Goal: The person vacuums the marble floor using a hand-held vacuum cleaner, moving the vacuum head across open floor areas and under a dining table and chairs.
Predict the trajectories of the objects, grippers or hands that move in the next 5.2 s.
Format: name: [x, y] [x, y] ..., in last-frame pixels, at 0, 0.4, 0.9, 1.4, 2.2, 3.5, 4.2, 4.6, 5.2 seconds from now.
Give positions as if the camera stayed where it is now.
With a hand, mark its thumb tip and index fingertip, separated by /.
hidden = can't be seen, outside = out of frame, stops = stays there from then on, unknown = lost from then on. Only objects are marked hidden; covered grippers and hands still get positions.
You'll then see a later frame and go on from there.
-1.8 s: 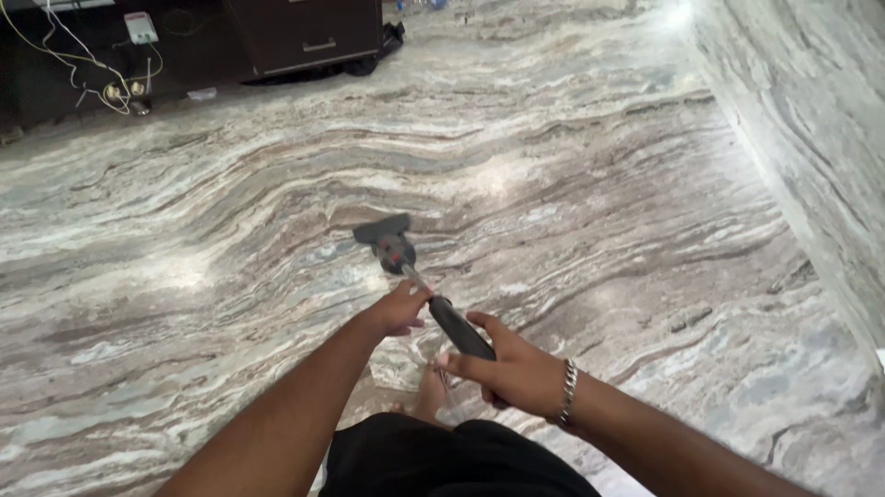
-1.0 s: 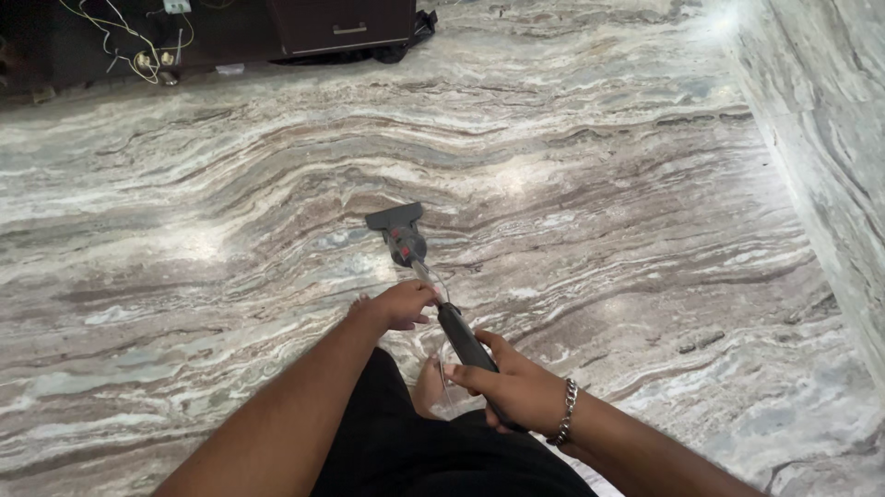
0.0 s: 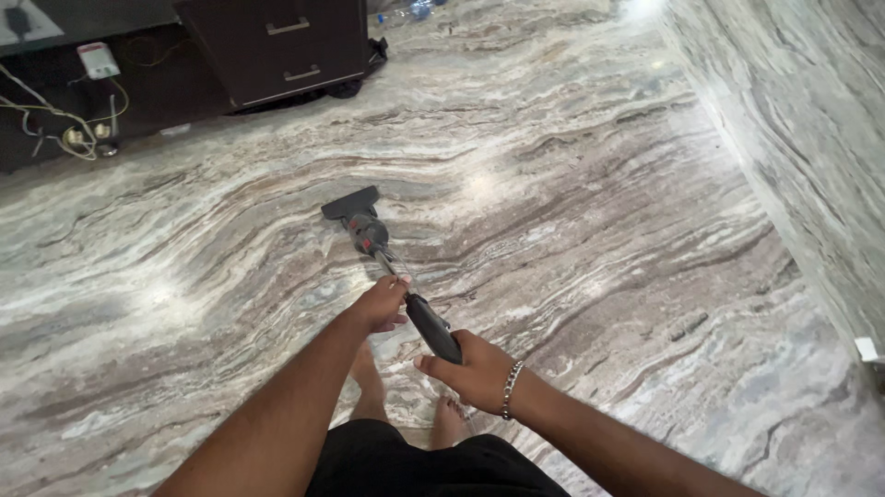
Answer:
grey stick vacuum cleaner: [389, 268] [401, 274] [412, 273] [407, 254] [403, 232] [401, 216] [393, 178] [409, 193] [431, 198]
left hand: [408, 279]/[401, 278] [421, 274]/[420, 284] [434, 275]/[430, 280] [430, 266]/[422, 268] [430, 247]/[418, 244] [411, 212]/[412, 220] [410, 196]/[408, 207] [413, 198]/[411, 206] [438, 203]/[437, 208]
right hand: [419, 362]/[446, 364] [439, 358]/[465, 375] [472, 376]/[503, 372] [473, 360]/[490, 347] [443, 312]/[462, 315] [454, 315]/[471, 304] [433, 271]/[451, 259] [460, 278]/[481, 275] [513, 269]/[529, 262]

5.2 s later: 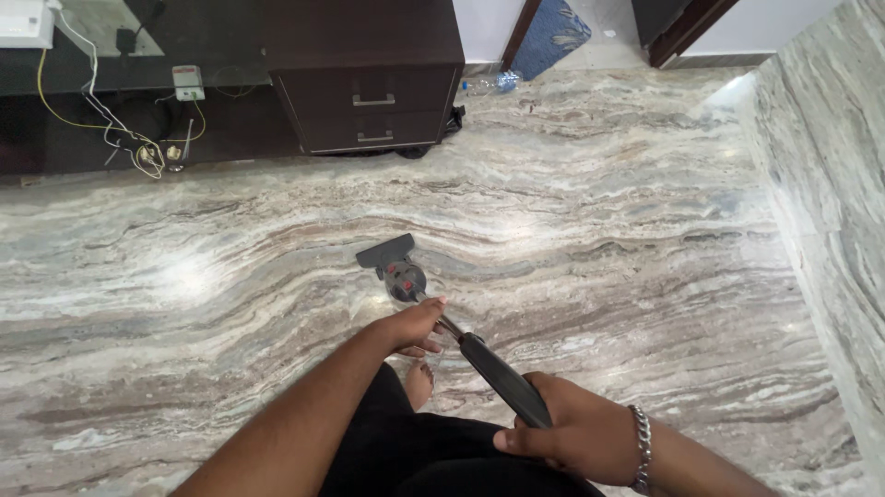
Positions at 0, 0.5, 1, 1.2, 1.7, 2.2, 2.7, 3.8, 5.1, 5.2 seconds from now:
grey stick vacuum cleaner: [431, 306] [410, 255] [382, 198] [376, 195] [397, 215] [398, 185] [392, 104] [385, 97] [373, 159] [375, 163]
left hand: [443, 301]/[442, 302] [429, 269]/[430, 274] [399, 228]/[402, 234] [391, 221]/[393, 226] [403, 207]/[407, 215] [397, 187]/[399, 193] [394, 153]/[394, 160] [391, 126]/[385, 137] [377, 170]/[374, 177] [375, 176]/[372, 184]
right hand: [497, 443]/[519, 425] [458, 371]/[477, 348] [410, 268]/[432, 287] [408, 251]/[435, 280] [463, 278]/[494, 283] [482, 228]/[494, 210] [531, 70]/[512, 71] outside [415, 6]/[387, 8] [418, 16]/[392, 18]

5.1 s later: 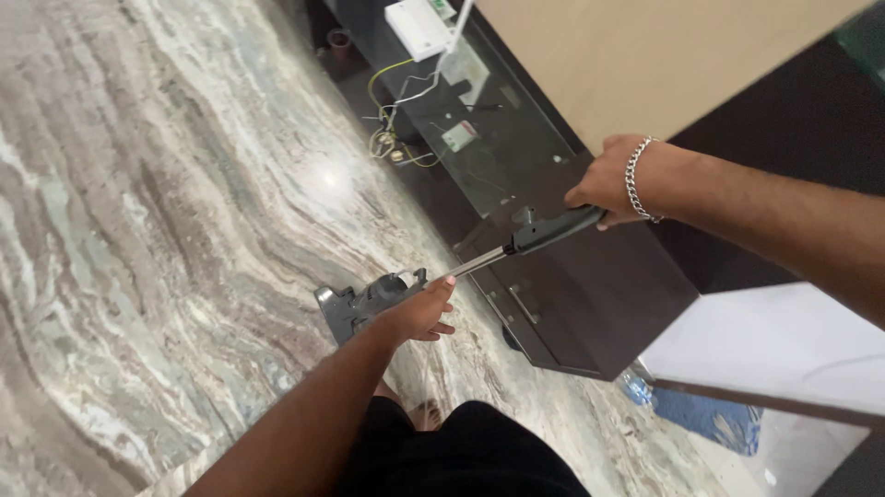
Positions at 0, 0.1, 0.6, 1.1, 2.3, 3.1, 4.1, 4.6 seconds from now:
grey stick vacuum cleaner: [454, 273] [451, 278] [442, 298] [465, 284] [395, 346] [395, 349] [354, 377] [356, 390]
left hand: [451, 280]/[449, 279] [444, 282]/[442, 281] [425, 301]/[423, 301] [433, 287]/[438, 291] [384, 333]/[386, 332] [377, 335]/[381, 332] [359, 356]/[361, 353] [340, 368]/[345, 363]
right hand: [606, 231]/[586, 208] [598, 239]/[581, 217] [607, 235]/[598, 218] [612, 167]/[600, 158] [506, 310]/[505, 274] [514, 314]/[509, 262] [469, 333]/[446, 306] [480, 349]/[461, 316]

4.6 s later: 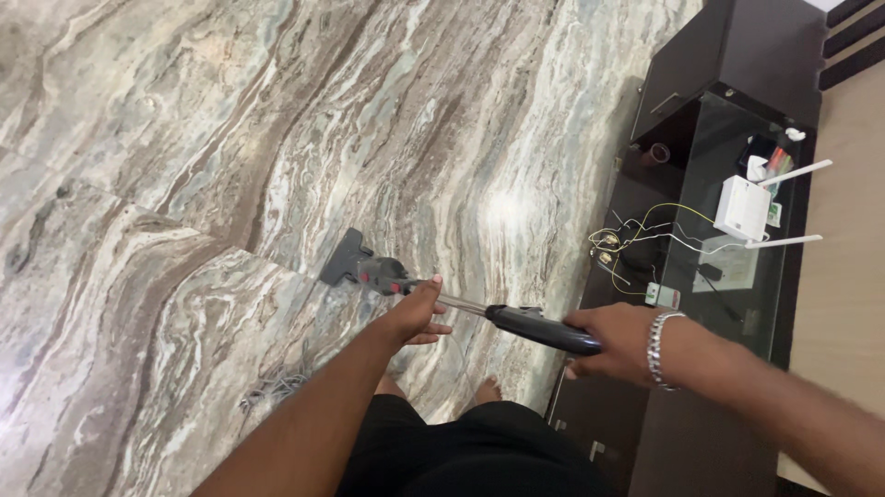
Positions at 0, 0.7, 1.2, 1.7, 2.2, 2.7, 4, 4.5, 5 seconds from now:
grey stick vacuum cleaner: [438, 298] [423, 291] [389, 292] [357, 278] [388, 281] [401, 287] [318, 267] [333, 281] [343, 288]
left hand: [438, 278]/[437, 282] [413, 278]/[416, 283] [391, 278]/[396, 285] [378, 277]/[392, 284] [411, 275]/[417, 280] [447, 269]/[428, 270] [378, 260]/[399, 272] [405, 263]/[423, 268] [422, 254]/[438, 256]
right hand: [564, 377]/[572, 344] [566, 364]/[574, 327] [508, 362]/[501, 317] [463, 356]/[426, 314] [491, 323]/[481, 310] [519, 317]/[502, 292] [443, 234]/[437, 228] [412, 226]/[415, 228] [365, 232]/[374, 234]

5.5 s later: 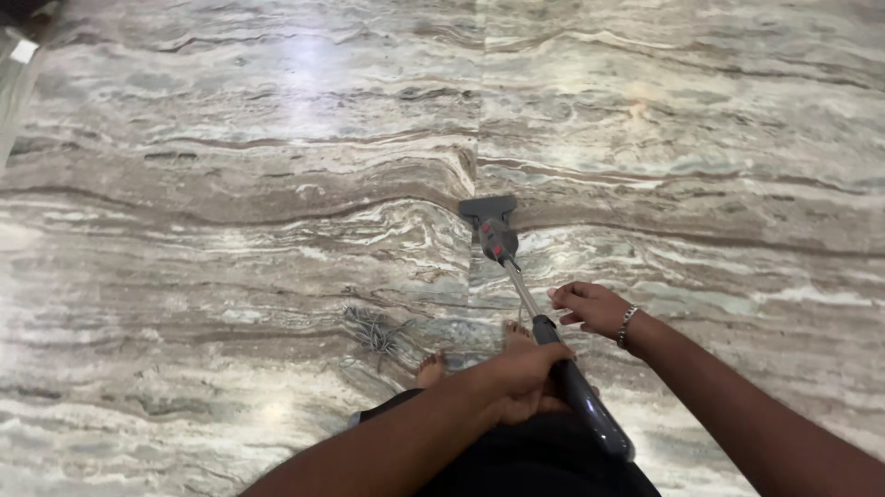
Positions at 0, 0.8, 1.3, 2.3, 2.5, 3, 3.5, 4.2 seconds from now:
grey stick vacuum cleaner: [517, 280] [524, 202] [526, 234] [523, 222] [524, 209] [522, 206] [523, 233] [519, 231]
left hand: [568, 350]/[572, 365] [533, 257]/[519, 259] [571, 299]/[551, 276] [577, 290]/[537, 255] [571, 281]/[535, 250] [559, 258]/[522, 240] [591, 263]/[562, 238] [566, 297]/[504, 272]
right hand: [552, 292]/[555, 302] [558, 230]/[559, 240] [527, 217]/[527, 232] [513, 221]/[505, 248] [519, 212]/[506, 240] [523, 200]/[505, 226] [512, 207]/[498, 239] [511, 216]/[495, 240]

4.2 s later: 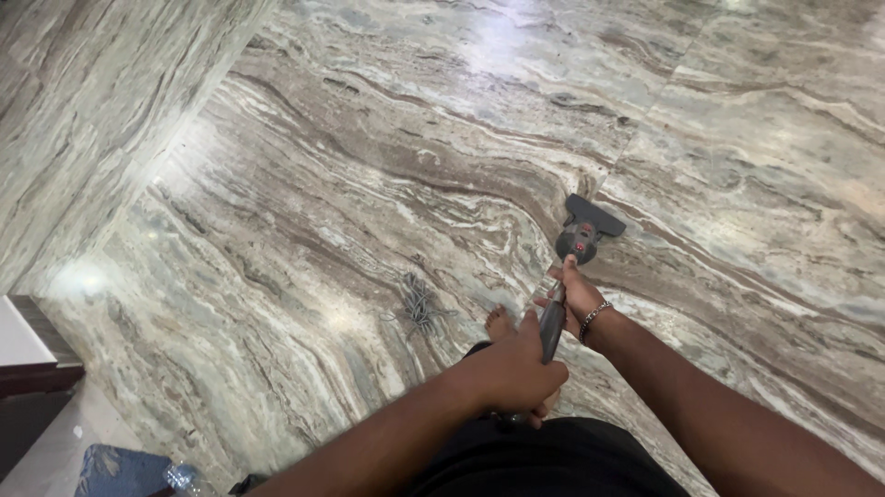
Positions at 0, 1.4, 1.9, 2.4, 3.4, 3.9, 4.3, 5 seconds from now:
grey stick vacuum cleaner: [563, 279] [659, 221] [658, 232] [682, 231] [727, 185] [743, 196] [748, 216] [768, 198]
left hand: [555, 370]/[519, 314] [676, 314]/[625, 258] [728, 286]/[696, 268] [762, 294]/[714, 254] [718, 279]/[670, 227] [780, 265]/[709, 204] [827, 297]/[761, 270] [787, 304]/[741, 259]
right hand: [571, 258]/[548, 272] [695, 217]/[654, 234] [696, 200]/[645, 222] [694, 193]/[657, 224] [735, 185]/[692, 213] [767, 176]/[716, 202] [747, 178]/[696, 209] [770, 184]/[707, 215]

